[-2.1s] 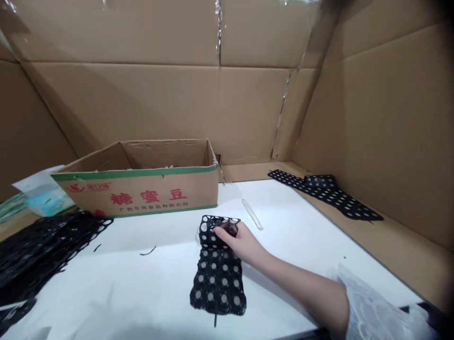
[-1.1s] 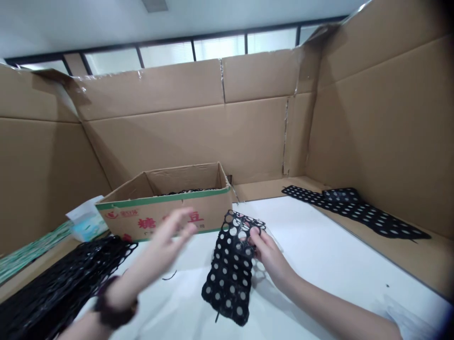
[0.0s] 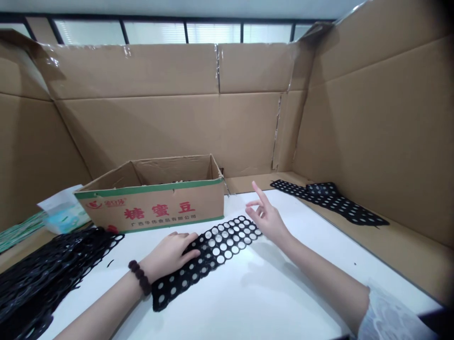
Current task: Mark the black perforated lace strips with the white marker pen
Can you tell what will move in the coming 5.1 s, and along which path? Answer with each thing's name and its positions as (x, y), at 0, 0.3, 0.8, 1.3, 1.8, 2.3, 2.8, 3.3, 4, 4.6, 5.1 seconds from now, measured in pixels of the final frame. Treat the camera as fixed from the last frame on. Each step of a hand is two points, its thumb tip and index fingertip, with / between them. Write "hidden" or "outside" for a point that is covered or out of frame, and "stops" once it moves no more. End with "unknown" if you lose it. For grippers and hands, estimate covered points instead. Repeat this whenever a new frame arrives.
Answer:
black perforated lace strip: (208, 254) (206, 254) (200, 263) (203, 259) (203, 258) (201, 258) stops
left hand: (199, 250)/(198, 245) (197, 244)/(201, 243) (193, 244)/(199, 244) (194, 239)/(200, 235) (202, 248)/(193, 232) (184, 252)/(181, 259) (189, 251)/(191, 245) (195, 250)/(198, 237) (194, 250)/(196, 245) (195, 251)/(193, 254) (197, 247)/(196, 249)
right hand: (247, 209)/(252, 186) (238, 222)/(241, 195) (210, 251)/(207, 232) (205, 239)/(199, 229) (206, 247)/(205, 226) (216, 234)/(221, 241) (210, 244)/(211, 242) (207, 251)/(205, 239) (205, 254)/(204, 238) (202, 249)/(200, 246) (205, 245)/(202, 242)

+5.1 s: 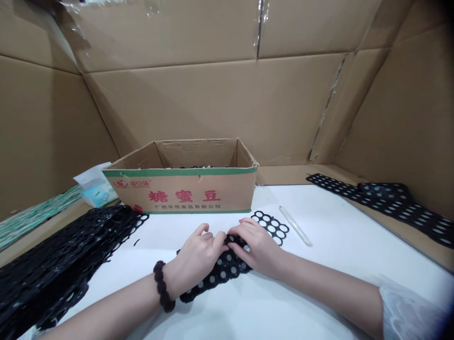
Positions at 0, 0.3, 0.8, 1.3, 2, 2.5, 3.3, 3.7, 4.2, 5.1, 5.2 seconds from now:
black perforated lace strip: (228, 261) (227, 259) (230, 258) (232, 257) (235, 266) (220, 271) (218, 273) (221, 272) (224, 263) (216, 256) (215, 258)
left hand: (225, 244)/(222, 245) (221, 241)/(224, 249) (222, 243)/(228, 246) (221, 241)/(221, 245) (230, 259)/(222, 252) (227, 256)/(225, 254) (228, 257)/(230, 251) (230, 252)/(226, 253) (228, 249)/(233, 241) (220, 238)/(228, 228) (220, 237)/(227, 226)
right hand: (234, 243)/(230, 239) (232, 242)/(229, 237) (235, 230)/(230, 236) (239, 218)/(237, 226) (250, 207)/(247, 216) (233, 243)/(225, 241) (231, 245)/(225, 245) (235, 241)/(227, 246) (270, 183)/(262, 192) (224, 205)/(226, 206) (217, 232)/(225, 222)

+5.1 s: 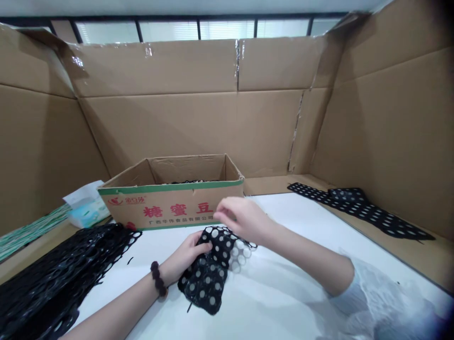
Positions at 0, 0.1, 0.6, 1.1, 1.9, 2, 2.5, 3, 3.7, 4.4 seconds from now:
left hand: (214, 247)/(221, 237) (215, 245)/(220, 235) (219, 254)/(220, 240) (217, 255)/(216, 249) (217, 252)/(221, 245) (217, 253)/(220, 246) (217, 255)/(218, 246) stops
right hand: (216, 215)/(219, 216) (212, 240)/(218, 231) (217, 248)/(225, 244) (218, 258)/(218, 252) (226, 243)/(219, 237) (225, 247)/(220, 241) (228, 246)/(220, 242) (220, 258)/(217, 259) (222, 251)/(222, 260) (274, 117)/(271, 93)

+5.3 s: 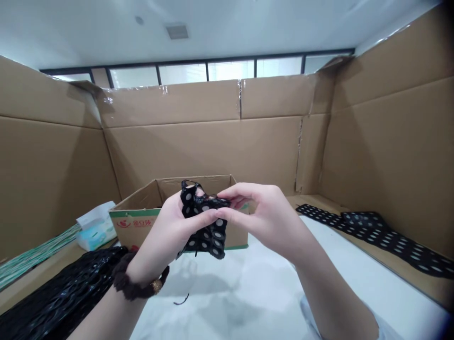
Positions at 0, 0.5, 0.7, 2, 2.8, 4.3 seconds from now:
black perforated lace strip: (207, 222) (208, 228) (218, 240) (198, 228) (206, 234) (206, 225)
left hand: (219, 212)/(207, 207) (223, 222)/(212, 212) (219, 220)/(213, 210) (202, 208)/(202, 206) (205, 216)/(209, 213) (203, 214)/(208, 207)
right hand: (219, 211)/(215, 204) (226, 192)/(231, 209) (335, 135)/(316, 147) (196, 204)/(196, 198) (261, 159)/(252, 161) (231, 170)/(223, 175)

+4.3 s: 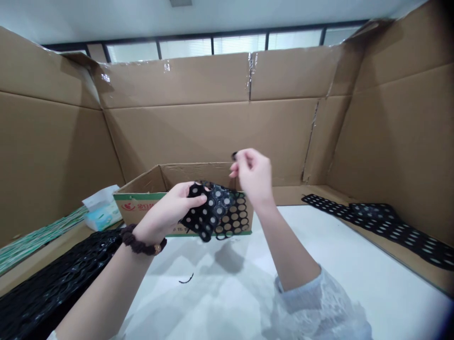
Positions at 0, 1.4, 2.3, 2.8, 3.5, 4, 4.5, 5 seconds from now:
black perforated lace strip: (213, 210) (201, 208) (194, 208) (200, 209) (207, 211) (205, 208) (196, 208) (196, 214)
left hand: (210, 198)/(215, 193) (210, 197)/(212, 192) (201, 184)/(204, 187) (210, 196)/(210, 194) (214, 197)/(216, 193) (210, 193)/(215, 190) (202, 196)/(207, 191) (198, 197)/(207, 186)
right hand: (241, 154)/(232, 159) (212, 181)/(213, 194) (210, 188)/(204, 185) (208, 183)/(204, 189) (223, 158)/(221, 170) (227, 156)/(222, 165) (225, 167)/(224, 157) (197, 189)/(189, 179)

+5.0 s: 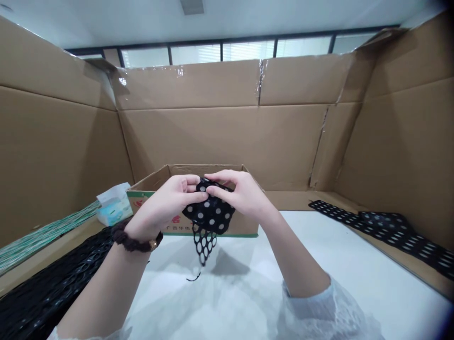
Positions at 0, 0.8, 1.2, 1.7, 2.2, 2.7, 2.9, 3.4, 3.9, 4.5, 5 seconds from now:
black perforated lace strip: (209, 212) (212, 212) (217, 214) (231, 220) (216, 227) (214, 235) (222, 230) (218, 233) (222, 240) stops
left hand: (211, 197)/(219, 186) (210, 199)/(215, 195) (221, 199)/(226, 201) (231, 207)/(230, 214) (220, 211)/(219, 206) (218, 218)/(216, 218) (223, 223)/(222, 223) (220, 233)/(216, 226) (224, 231)/(224, 224) (227, 229)/(228, 225) (227, 238)/(226, 230)
right hand: (210, 189)/(202, 179) (245, 152)/(241, 147) (221, 201)/(216, 195) (242, 180)/(242, 189) (234, 182)/(228, 180) (219, 217)/(214, 218) (235, 198)/(234, 210) (235, 184)/(230, 180) (227, 233)/(225, 221) (231, 213)/(244, 228) (248, 159)/(245, 160)

